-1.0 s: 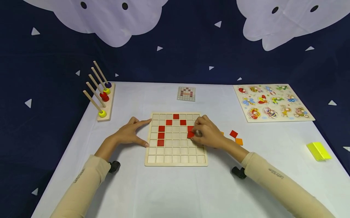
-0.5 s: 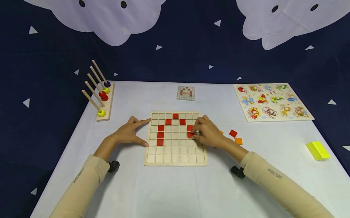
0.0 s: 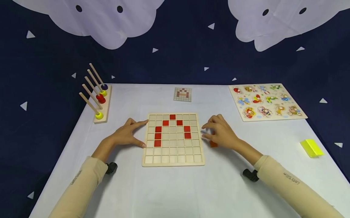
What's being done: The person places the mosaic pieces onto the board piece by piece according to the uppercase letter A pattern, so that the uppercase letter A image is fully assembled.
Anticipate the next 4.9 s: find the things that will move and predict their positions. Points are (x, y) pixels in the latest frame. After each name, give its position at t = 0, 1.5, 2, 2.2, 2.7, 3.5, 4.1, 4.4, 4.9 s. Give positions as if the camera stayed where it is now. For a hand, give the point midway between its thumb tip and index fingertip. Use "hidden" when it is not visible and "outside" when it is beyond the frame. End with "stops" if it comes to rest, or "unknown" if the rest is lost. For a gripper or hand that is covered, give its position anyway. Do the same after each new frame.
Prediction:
red square mosaic tile: hidden (222, 131) (205, 136) (196, 139) (189, 142) stops
orange square mosaic tile: (217, 133) (217, 133) (217, 133) (217, 133) (217, 133) (216, 134) (216, 134) (211, 133) (188, 135)
right hand: (203, 133) (225, 133) (206, 137) (197, 140) (190, 144) (204, 136) (217, 136) (212, 134) (189, 136)

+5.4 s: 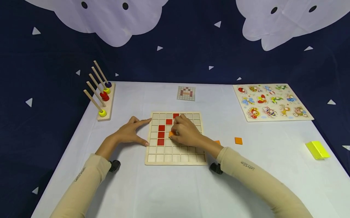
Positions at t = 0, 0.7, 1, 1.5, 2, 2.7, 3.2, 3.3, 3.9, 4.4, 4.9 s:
orange square mosaic tile: (218, 142) (218, 142) (217, 143) (217, 144) (216, 144) (213, 149) (213, 148) (213, 148) (192, 137) (177, 135) (176, 135)
right hand: (173, 135) (173, 137) (191, 139) (216, 146) (217, 147) (210, 139) (216, 150) (216, 149) (195, 138) (180, 136) (180, 136)

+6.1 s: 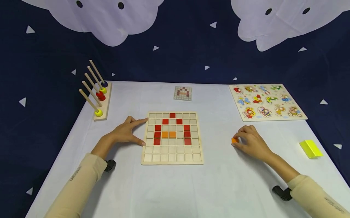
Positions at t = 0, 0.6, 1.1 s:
orange square mosaic tile: (234, 140) (216, 136) (191, 134)
right hand: (234, 142) (216, 137) (193, 135)

